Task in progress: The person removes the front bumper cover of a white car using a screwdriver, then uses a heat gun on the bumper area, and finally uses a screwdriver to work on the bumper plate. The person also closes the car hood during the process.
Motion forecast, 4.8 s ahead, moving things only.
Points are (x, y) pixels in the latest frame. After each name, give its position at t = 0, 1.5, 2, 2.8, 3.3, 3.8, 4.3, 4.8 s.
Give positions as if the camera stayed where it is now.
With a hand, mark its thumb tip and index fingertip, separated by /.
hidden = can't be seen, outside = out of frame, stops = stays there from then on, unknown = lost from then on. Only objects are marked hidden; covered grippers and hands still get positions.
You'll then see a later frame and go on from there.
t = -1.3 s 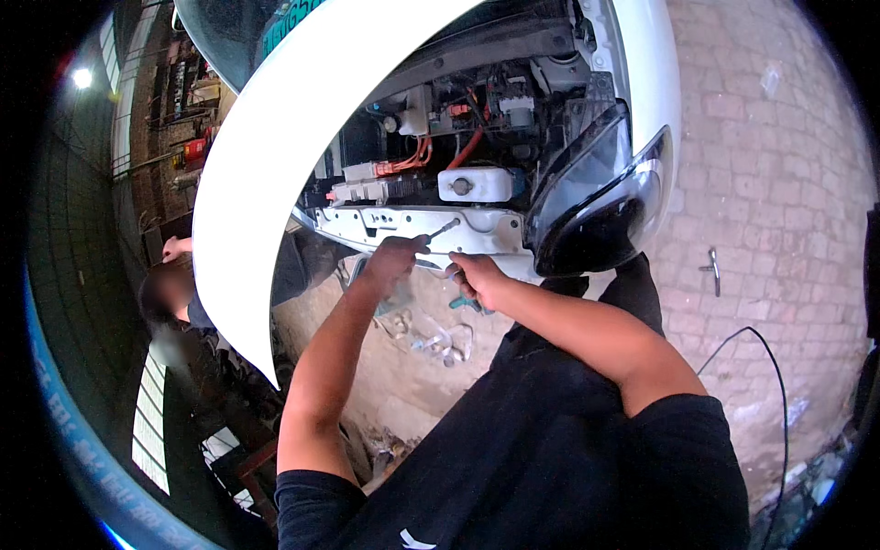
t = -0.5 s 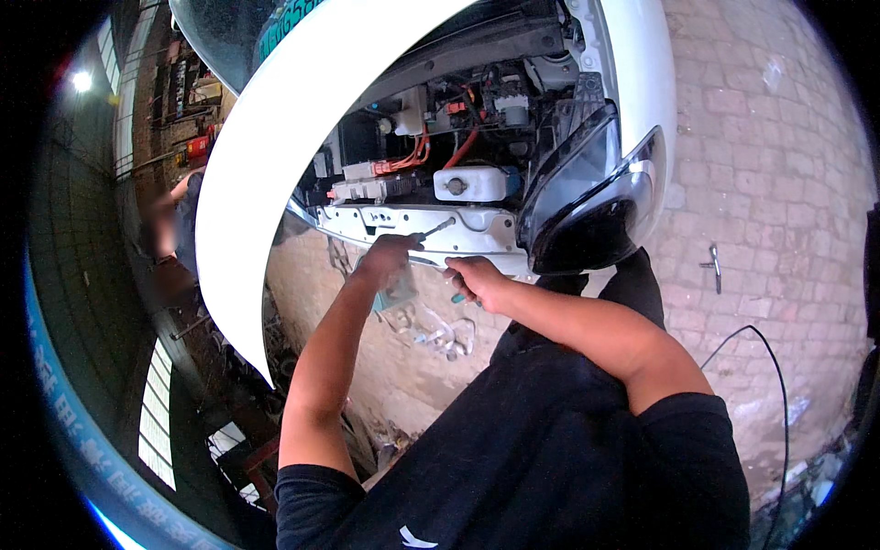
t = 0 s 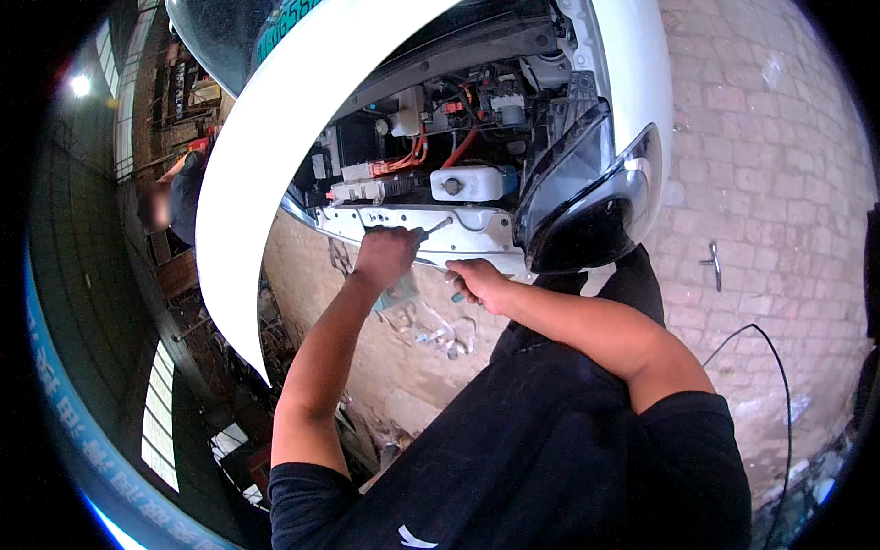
green-handled socket driver: (424, 234) (417, 234) (417, 240) (421, 242) (455, 247) (473, 252) (477, 242) (468, 248)
green-handled thin screwdriver: (444, 268) (440, 274) (440, 273) (439, 273) (457, 277) (473, 288) (473, 283) hidden
left hand: (419, 242)/(413, 232) (422, 237)/(410, 235) (413, 240)/(414, 252) (412, 242)/(416, 253) (443, 262)/(443, 264) (458, 252)/(469, 266) (462, 267)/(456, 261) (472, 254)/(466, 247)
right hand: (447, 264)/(448, 280) (444, 272)/(446, 288) (444, 273)/(444, 288) (441, 272)/(442, 288) (457, 249)/(451, 268) (474, 238)/(473, 257) (473, 234)/(471, 260) (469, 253)/(482, 236)

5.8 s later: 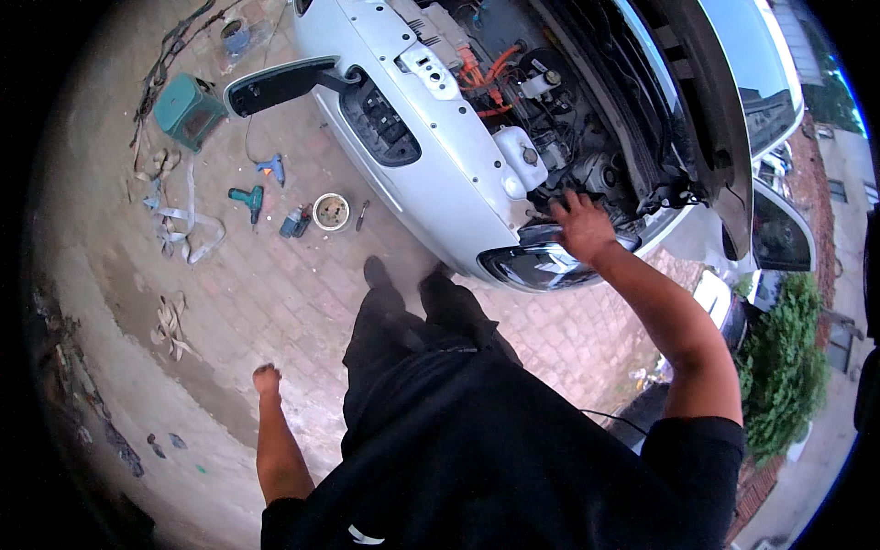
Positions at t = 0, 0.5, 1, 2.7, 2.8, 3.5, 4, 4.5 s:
green-handled socket driver: hidden hidden (560, 216) (528, 167) (527, 162) (487, 104) (485, 102) (440, 38)
left hand: (272, 365)/(274, 368) (307, 336)/(311, 335) (299, 358)/(304, 361) (297, 327)/(301, 329) (298, 328)/(302, 329) (293, 339)/(299, 340) (293, 327)/(300, 329) (259, 309)/(266, 311)
right hand: (561, 225)/(557, 203) (564, 218)/(566, 217) (567, 231)/(567, 225) (530, 166)/(539, 171) (531, 160)/(540, 161) (494, 105)/(501, 106) (488, 99)/(503, 89) (433, 39)/(456, 37)

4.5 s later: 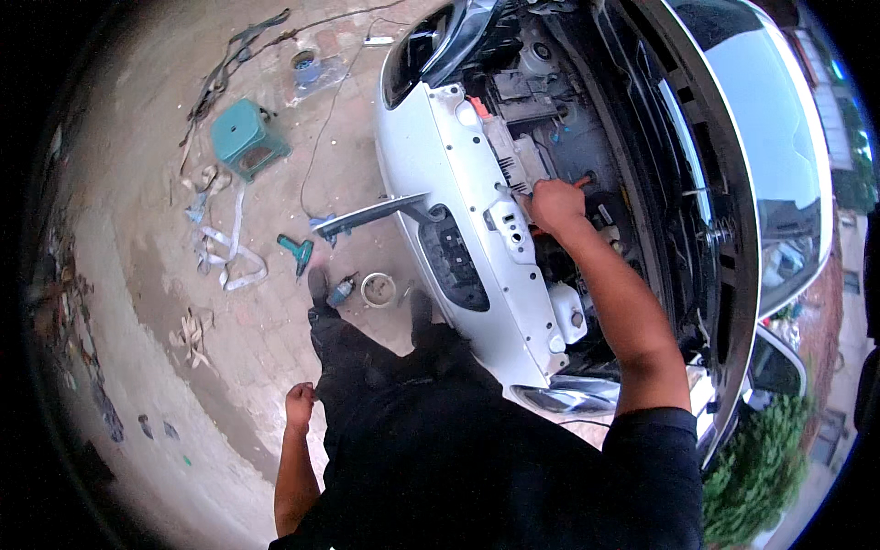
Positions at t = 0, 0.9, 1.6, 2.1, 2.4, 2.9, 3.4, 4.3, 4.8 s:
green-handled socket driver: (529, 198) (522, 197) (534, 195) (529, 166) (511, 146) (509, 144) (512, 145) (485, 88) (500, 95)
left hand: (309, 386)/(313, 387) (232, 336)/(237, 340) (239, 316)/(244, 320) (240, 335)/(245, 339) (234, 337)/(239, 339) (234, 334)/(240, 337) (240, 345)/(245, 349) (240, 349)/(244, 352) (242, 357)/(247, 362)
right hand: (524, 200)/(544, 198) (532, 200)/(536, 199) (540, 201)/(546, 201) (520, 170)/(539, 169) (512, 153)/(530, 148) (512, 151)/(527, 146) (511, 147)/(530, 146) (486, 87)/(495, 76) (507, 99)/(510, 84)

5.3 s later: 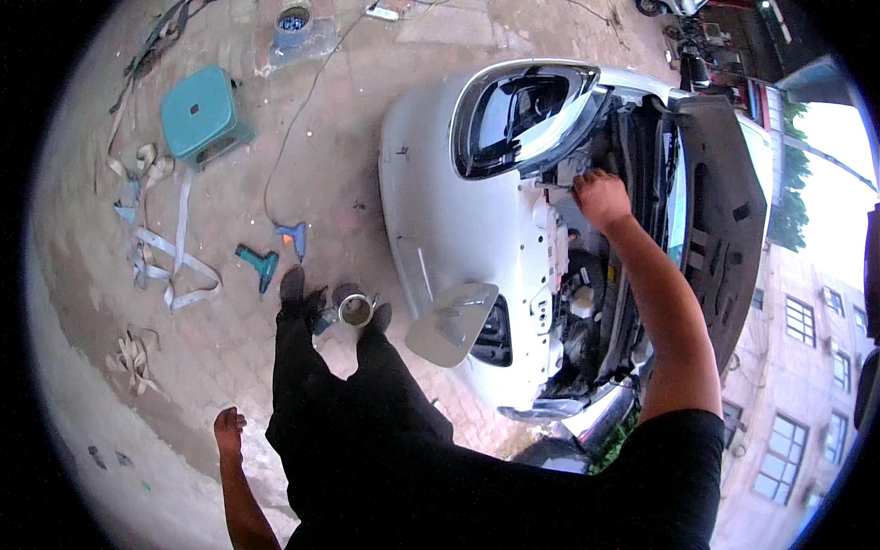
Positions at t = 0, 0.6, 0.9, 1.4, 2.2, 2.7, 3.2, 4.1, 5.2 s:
green-handled socket driver: (569, 188) (571, 202) (572, 197) (565, 190) (578, 197) (462, 463) (439, 469) (470, 382) (475, 357)
white charging port flap with emblem: (452, 323) (452, 323) (452, 323) (452, 323) (452, 323) (452, 323) (465, 324) (442, 287) (449, 306)
left hand: (231, 408)/(236, 409) (229, 407)/(234, 409) (226, 405)/(231, 407) (226, 400)/(232, 402) (214, 388)/(218, 387) (321, 315)/(321, 297) (430, 352)/(437, 329) (396, 302)/(383, 291) (226, 247)/(221, 244)
right hand: (576, 192)/(585, 185) (569, 202)/(579, 196) (570, 195)/(577, 203) (569, 195)/(583, 191) (579, 211)/(590, 216) (456, 468)/(453, 471) (434, 472)/(428, 472) (467, 398)/(465, 387) (479, 359)/(471, 360)

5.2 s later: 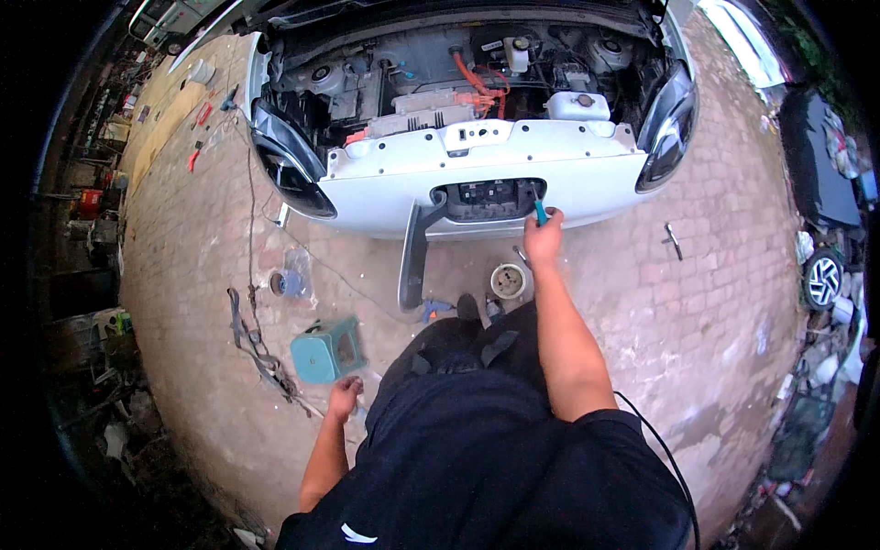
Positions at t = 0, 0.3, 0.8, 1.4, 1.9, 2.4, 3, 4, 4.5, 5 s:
green-handled socket driver: (539, 209) (533, 209) (536, 212) (536, 210) (534, 211) (539, 206) (532, 211) (447, 209) (456, 204) (456, 204)
left hand: (359, 381)/(362, 382) (365, 384)/(368, 384) (359, 387)/(363, 388) (362, 385)/(366, 388) (360, 385)/(363, 388) (361, 383)/(364, 386) (361, 386)/(364, 389) (347, 397)/(350, 399) (363, 399)/(365, 398) (377, 400)/(380, 400)
right hand: (540, 207)/(545, 212) (541, 209)/(534, 213) (540, 210)/(537, 217) (548, 210)/(533, 221) (542, 212)/(527, 218) (533, 208)/(541, 211) (527, 222)/(525, 221) (443, 215)/(455, 205) (455, 205)/(459, 213) (454, 200)/(450, 218)

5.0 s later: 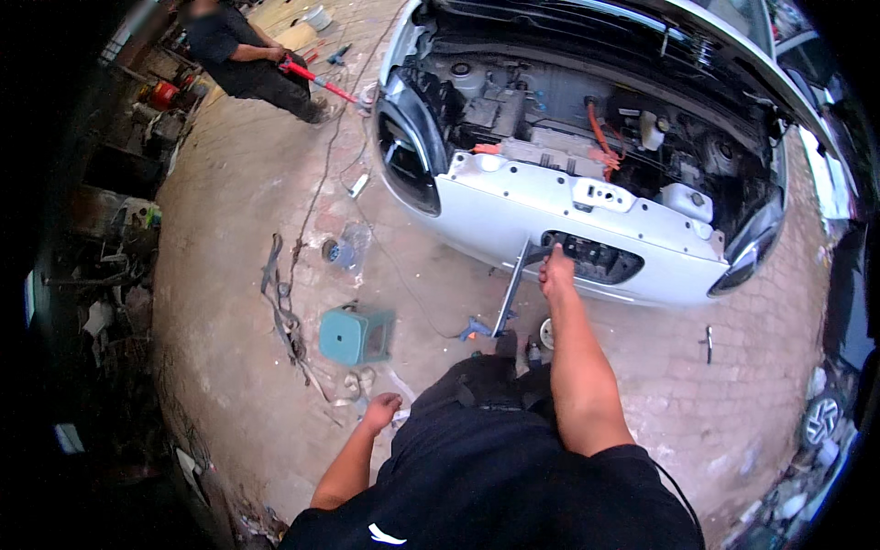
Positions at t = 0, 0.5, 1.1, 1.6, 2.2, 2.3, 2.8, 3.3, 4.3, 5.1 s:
green-handled socket driver: (555, 247) (552, 255) (619, 367) (660, 399) (684, 390) (687, 389) (674, 427) (669, 448) (676, 457) (679, 406)
white charging port flap with emblem: (512, 289) (512, 289) (531, 293) (580, 255) stops
left hand: (400, 399)/(401, 399) (386, 405)/(387, 406) (519, 348)/(508, 342) (607, 281)/(600, 288) (603, 273)/(602, 273) (593, 274)/(589, 272) (581, 283)/(578, 274) (602, 294)/(592, 278) (620, 277)/(589, 259) (617, 301)/(598, 279)
right hand: (556, 242)/(545, 258) (557, 247)/(544, 262) (619, 368)/(613, 382) (657, 402)/(650, 412) (679, 393)/(676, 404) (682, 394)/(679, 405) (669, 432)/(667, 442) (664, 453)/(664, 461) (670, 460)/(670, 468) (672, 413)/(675, 422)

